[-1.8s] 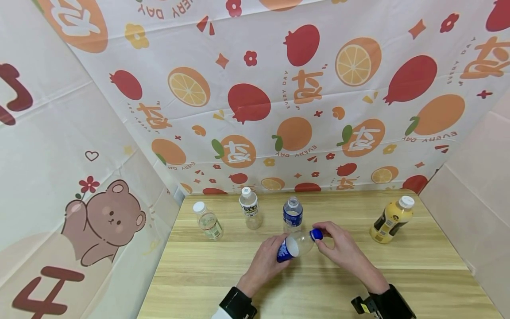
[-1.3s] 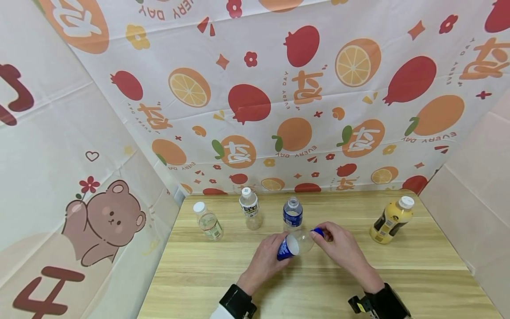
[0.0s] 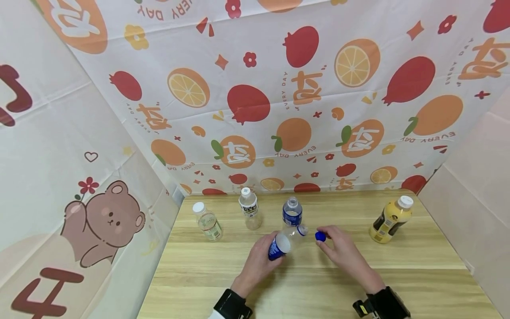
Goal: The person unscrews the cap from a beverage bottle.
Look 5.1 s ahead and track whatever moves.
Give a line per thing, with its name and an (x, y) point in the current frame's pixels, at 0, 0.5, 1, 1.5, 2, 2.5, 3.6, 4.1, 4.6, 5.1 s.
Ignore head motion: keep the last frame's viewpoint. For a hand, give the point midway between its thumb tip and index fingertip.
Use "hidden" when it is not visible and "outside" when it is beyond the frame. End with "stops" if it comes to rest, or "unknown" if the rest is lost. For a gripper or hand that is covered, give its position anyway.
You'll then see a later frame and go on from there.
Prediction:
frosted bottle with dark blue label: (282, 245) (281, 244) (280, 245) (281, 246) (282, 246) (290, 244) (310, 242) (331, 219) (326, 218) (325, 217)
plain dark blue bottle cap: (320, 236) (318, 250) (318, 253) stops
left hand: (280, 250) (279, 250) (279, 250) (279, 251) (280, 251) (289, 249) (291, 252) (270, 251) (263, 252) (264, 252)
right hand: (317, 241) (315, 255) (316, 259) (316, 259) (316, 257) (312, 240) (319, 234) (338, 212) (329, 207) (328, 206)

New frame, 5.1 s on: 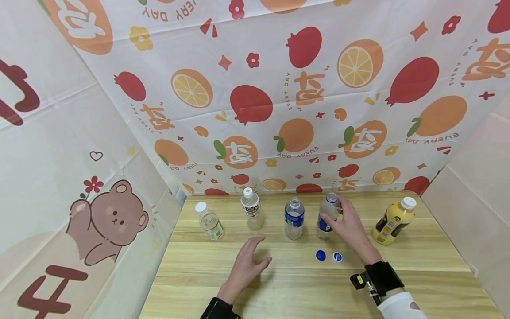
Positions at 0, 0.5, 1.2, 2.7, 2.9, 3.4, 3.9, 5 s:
clear bottle with white and black label: (252, 210) (252, 210) (252, 210) (280, 241) (285, 245) (288, 247) (289, 248) (290, 251)
white bottle cap: (248, 191) (248, 191) (248, 191) (298, 228) (305, 233) stops
left hand: (266, 252) (261, 244) (245, 205) (284, 242) (289, 248) (292, 249) (292, 252) (295, 255)
right hand: (330, 207) (334, 208) (351, 218) (328, 230) (318, 232) (306, 236) stops

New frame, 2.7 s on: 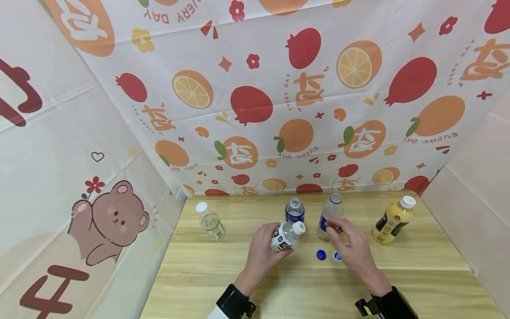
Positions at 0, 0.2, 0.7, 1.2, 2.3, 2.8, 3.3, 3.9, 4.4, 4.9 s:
clear bottle with white and black label: (280, 240) (285, 244) (289, 246) (289, 248) (290, 250) (289, 251) (288, 251) (291, 249) (290, 251) (288, 253)
white bottle cap: (299, 228) (305, 233) (309, 233) (309, 234) (309, 235) (308, 239) (309, 240) (310, 235) (309, 237) (307, 240)
left hand: (285, 242) (289, 247) (293, 249) (292, 252) (296, 255) (294, 256) (294, 256) (293, 253) (294, 255) (293, 257)
right hand: (328, 229) (318, 231) (306, 236) (306, 239) (308, 239) (307, 242) (307, 244) (307, 240) (307, 243) (306, 246)

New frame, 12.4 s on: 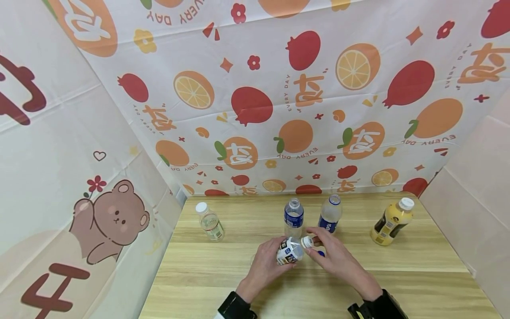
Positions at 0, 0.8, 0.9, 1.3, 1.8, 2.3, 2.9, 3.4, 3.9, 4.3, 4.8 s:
clear bottle with white and black label: (285, 253) (285, 253) (285, 253) (285, 252) (286, 252) (287, 252) (281, 251) (277, 251) (274, 252) stops
white bottle cap: (307, 242) (307, 242) (307, 242) (306, 243) (308, 241) (309, 241) (313, 239) (306, 252) (304, 254) stops
left hand: (289, 257) (289, 257) (289, 257) (288, 256) (290, 257) (290, 257) (284, 254) (280, 254) (277, 255) stops
right hand: (305, 244) (303, 246) (303, 246) (304, 247) (303, 243) (304, 246) (309, 242) (303, 257) (301, 258) stops

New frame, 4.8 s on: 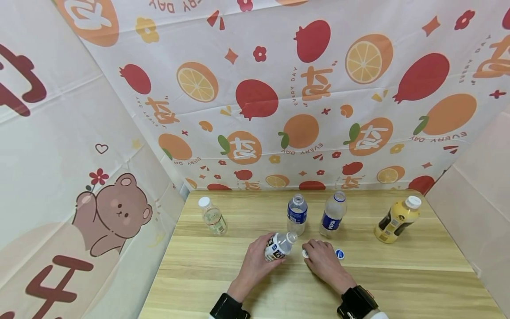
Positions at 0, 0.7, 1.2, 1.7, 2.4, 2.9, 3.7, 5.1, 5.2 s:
clear bottle with white and black label: (275, 249) (267, 242) (267, 222) (266, 214) stops
left hand: (278, 252) (270, 242) (268, 220) (266, 211) (265, 211) (261, 217) (256, 233) (253, 239) (253, 239)
right hand: (304, 258) (313, 250) (319, 250) (320, 251) (320, 252) (331, 246) (383, 217) (417, 206) (416, 207)

